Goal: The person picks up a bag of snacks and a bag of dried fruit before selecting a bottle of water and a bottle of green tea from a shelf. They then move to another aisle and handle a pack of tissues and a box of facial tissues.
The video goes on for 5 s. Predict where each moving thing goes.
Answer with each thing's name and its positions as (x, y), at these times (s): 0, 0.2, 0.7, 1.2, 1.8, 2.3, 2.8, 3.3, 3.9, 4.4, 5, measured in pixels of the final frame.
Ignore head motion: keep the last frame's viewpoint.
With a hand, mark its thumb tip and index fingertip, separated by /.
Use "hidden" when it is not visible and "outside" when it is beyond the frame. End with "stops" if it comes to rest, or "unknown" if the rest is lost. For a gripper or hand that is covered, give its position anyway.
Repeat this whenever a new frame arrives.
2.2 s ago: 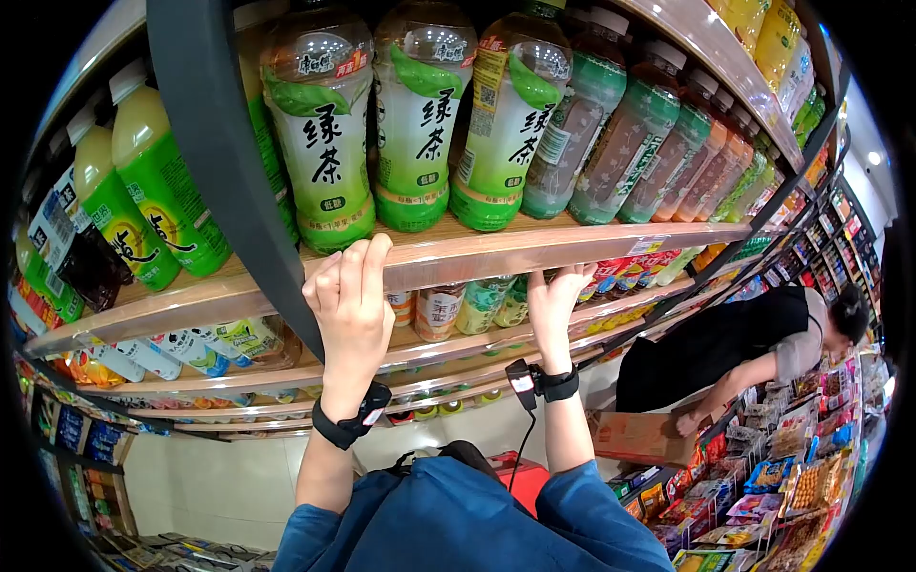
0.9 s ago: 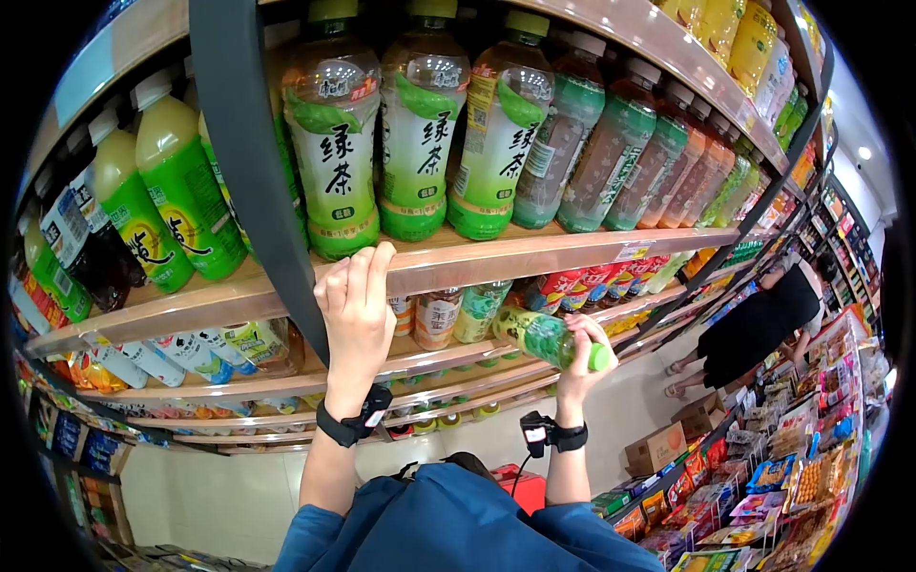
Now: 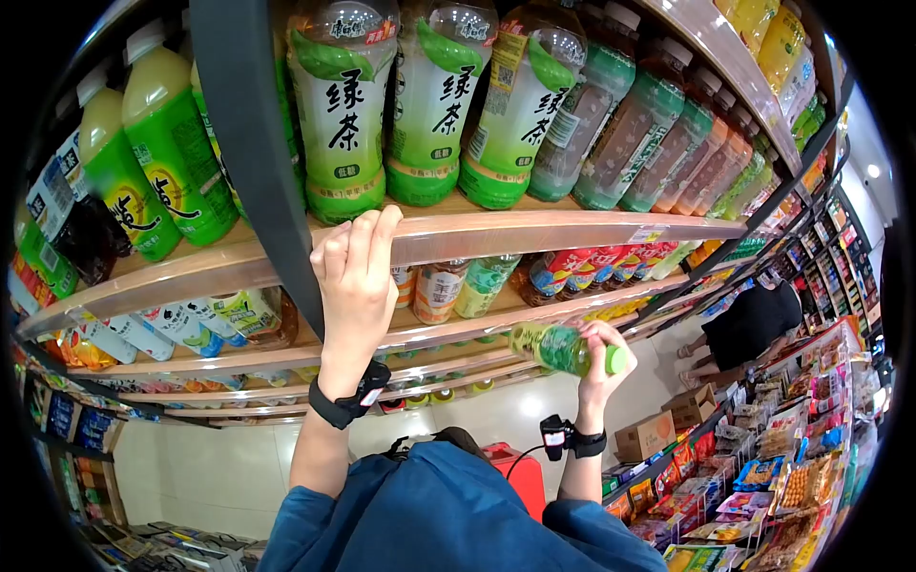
small green tea bottle: (564, 349) (556, 312) (522, 277) (513, 276) stops
small green tea bottle: (485, 283) (485, 283) (485, 283) (485, 283) (485, 283) (485, 283) (485, 283) (513, 301) (526, 358) (527, 347) (493, 285)
right hand: (590, 337)/(586, 336) (588, 303)/(582, 302) (538, 246)/(546, 238) (530, 243)/(540, 229) (536, 243)/(551, 225) (524, 255)/(558, 235) (489, 256)/(528, 225) (523, 286)/(528, 282) (552, 339)/(558, 346) (557, 332)/(563, 338) (523, 268)/(529, 273)

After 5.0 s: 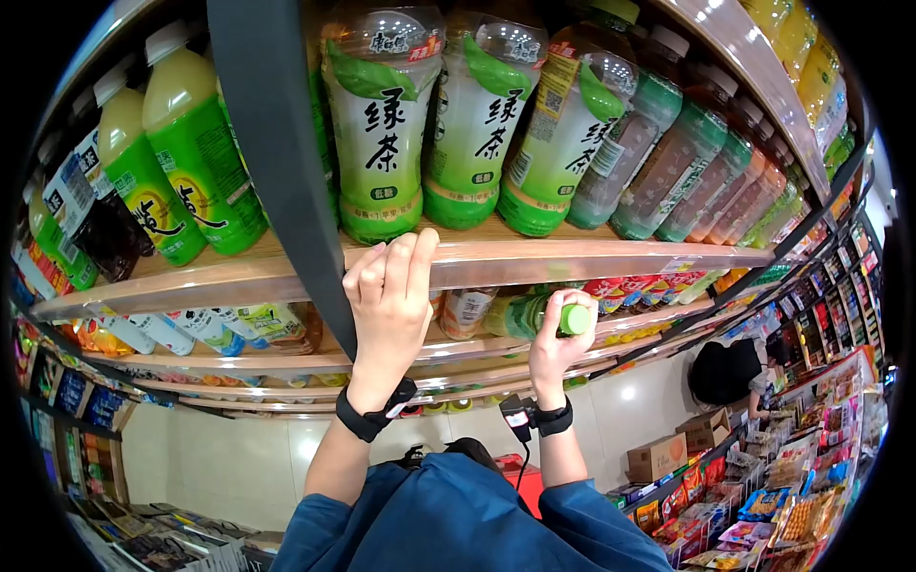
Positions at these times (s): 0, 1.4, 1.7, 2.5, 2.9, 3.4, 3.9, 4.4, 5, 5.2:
small green tea bottle: (527, 316) (498, 305) stops
amber tea bottle with white cap: (467, 309) (467, 309) (467, 309) (497, 346) (478, 421) (498, 335) (470, 313) (465, 309) stops
right hand: (555, 294)/(561, 300) (505, 290)/(541, 271) (468, 286)/(505, 252) (515, 367)/(538, 355) (482, 414)/(490, 398) (524, 338)/(540, 321) (486, 297)/(501, 273) (478, 281)/(501, 260) (471, 286)/(497, 262) (470, 289)/(497, 266)

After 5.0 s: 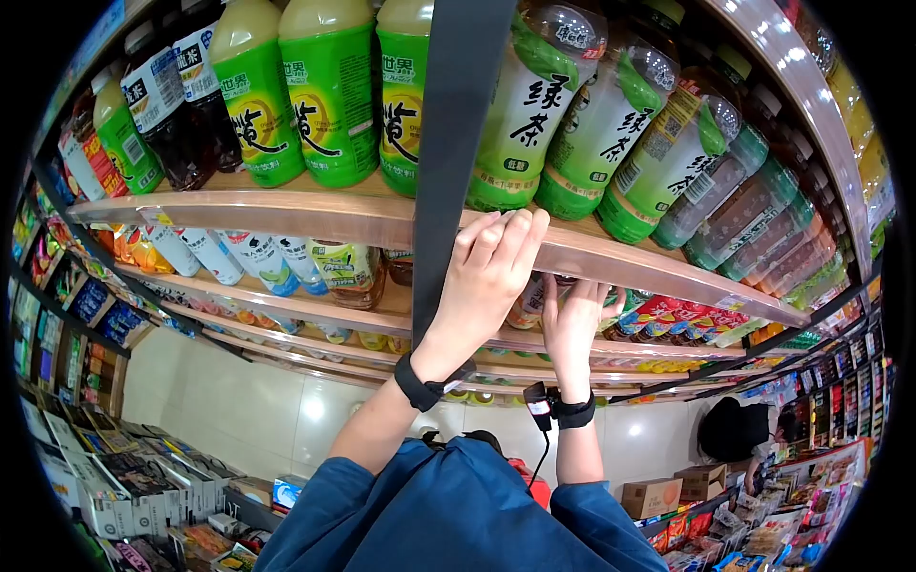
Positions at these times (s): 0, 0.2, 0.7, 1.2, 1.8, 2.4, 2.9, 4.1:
left hand: (503, 259)/(540, 217) (501, 258)/(538, 216) (504, 257)/(540, 216) (371, 346)/(388, 318) (246, 424)/(241, 414) (140, 440)/(136, 433) (92, 414)/(90, 411) (49, 344)/(48, 340)
right hand: (548, 277)/(578, 260) (547, 280)/(576, 264) (549, 282)/(579, 262) (503, 363)/(496, 355) (272, 373)/(252, 371) (120, 381)/(112, 382) (73, 360)/(69, 363) (43, 303)/(40, 303)

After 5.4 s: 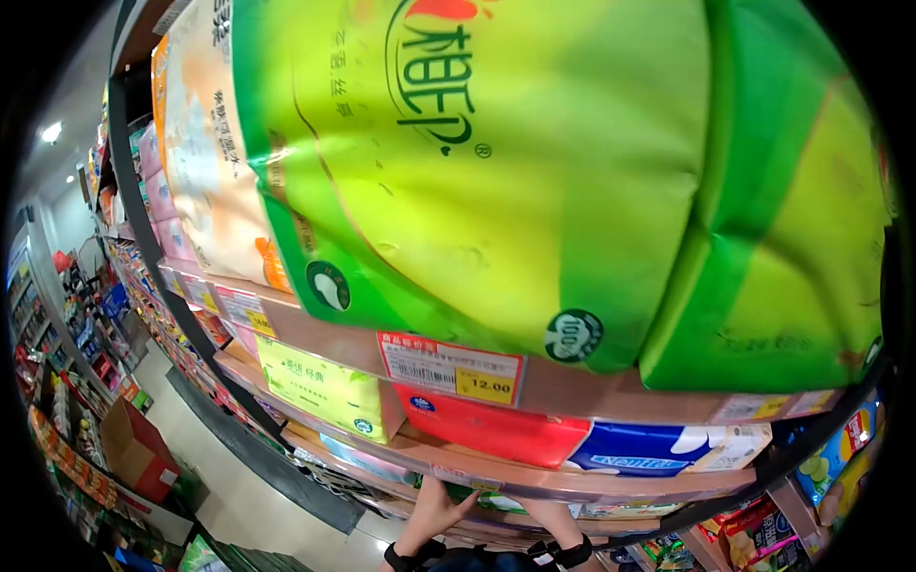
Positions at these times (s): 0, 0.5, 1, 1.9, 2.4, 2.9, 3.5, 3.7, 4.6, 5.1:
light blue wet wipes pack: hidden hidden (522, 546) outside (518, 567) (481, 491) (477, 483) (487, 477) stops
left hand: (475, 495)/(458, 462) (470, 497)/(461, 482) (505, 569)/(482, 533) outside outside/(476, 556) (459, 505)/(444, 467) (459, 491)/(445, 461) (459, 508)/(433, 469) outside (703, 551)/(736, 528)
right hand: (504, 488)/(512, 467) (500, 495)/(506, 475) (536, 568)/(552, 535) outside outside/(543, 554) (494, 505)/(508, 483) (496, 488)/(502, 471) (510, 501)/(527, 478) outside (785, 536)/(810, 519)

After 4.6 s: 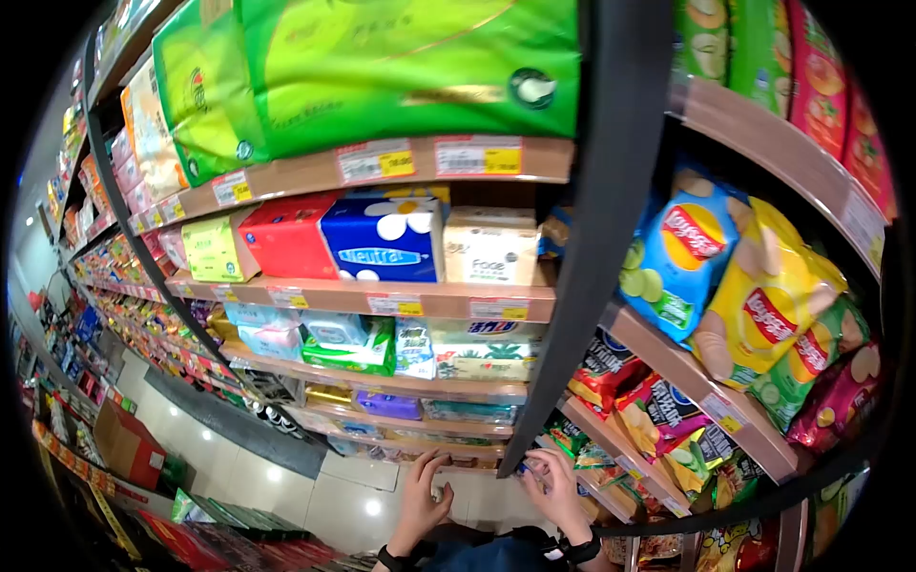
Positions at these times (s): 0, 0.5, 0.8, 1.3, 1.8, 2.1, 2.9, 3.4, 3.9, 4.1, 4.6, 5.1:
beige Face tissue pack: (490, 250) (490, 250) (490, 250) (503, 254) (496, 251) (498, 243) (488, 439) (504, 264) (507, 255) stops
dark blue Neutral tissue pack: (382, 240) (382, 240) (382, 240) (382, 240) (382, 240) (382, 240) (382, 240) (382, 240) (382, 240) (382, 240) (412, 242) (400, 244)
left hand: (447, 484)/(445, 457) (462, 350)/(476, 314) (476, 282)/(492, 231) (492, 285)/(500, 228) (483, 270)/(476, 227) (480, 264)/(477, 228) (474, 441)/(471, 415) (481, 272)/(483, 233) (492, 266)/(493, 230) (488, 267)/(493, 228) (418, 245)/(410, 193) (399, 274)/(378, 207)
right hand: (529, 472)/(532, 453) (658, 390)/(686, 365) (658, 377)/(678, 353) stops

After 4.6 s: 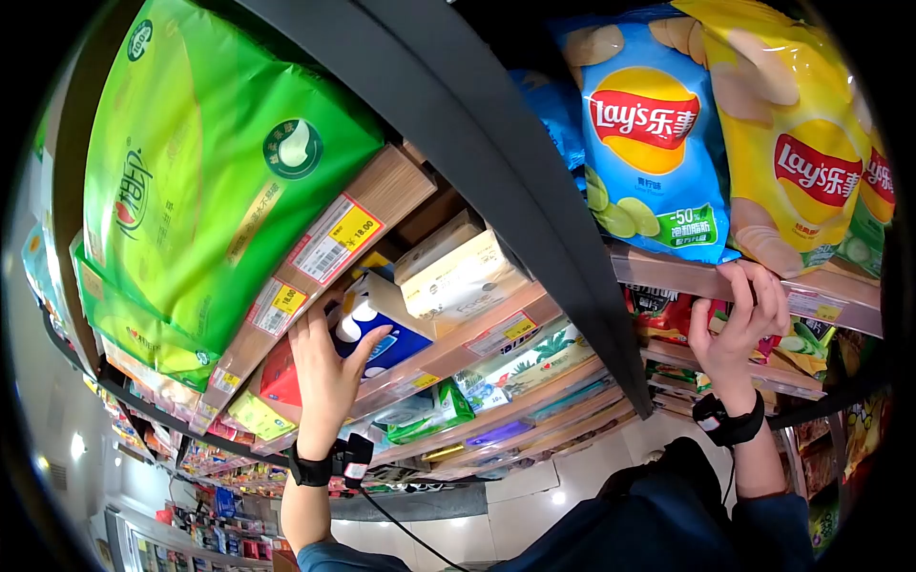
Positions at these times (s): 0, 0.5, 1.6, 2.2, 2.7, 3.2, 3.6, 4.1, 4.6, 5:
dark blue Neutral tissue pack: (378, 326) (372, 332) (437, 485) (362, 340) (376, 326) (363, 327) stops
red tissue pack: (281, 375) (281, 375) (281, 375) (281, 375) (281, 375) (312, 372) (312, 375) (317, 436) (335, 469) (294, 405)
left hand: (379, 332)/(335, 295) (386, 364)/(325, 323) (415, 491)/(391, 463) (369, 372)/(307, 336) (377, 350)/(338, 299) (331, 377)/(291, 335) (337, 385)/(292, 348) (343, 447)/(285, 424) (373, 478)/(323, 455) (316, 417)/(264, 391)
right hand: (715, 292)/(722, 266) (714, 293)/(723, 264) (700, 271)/(732, 252) (715, 293)/(728, 261) (712, 290)/(727, 262) (707, 279)/(728, 257) (710, 284)/(728, 256) (706, 277)/(731, 253) (702, 274)/(729, 254) (715, 286)/(731, 254)

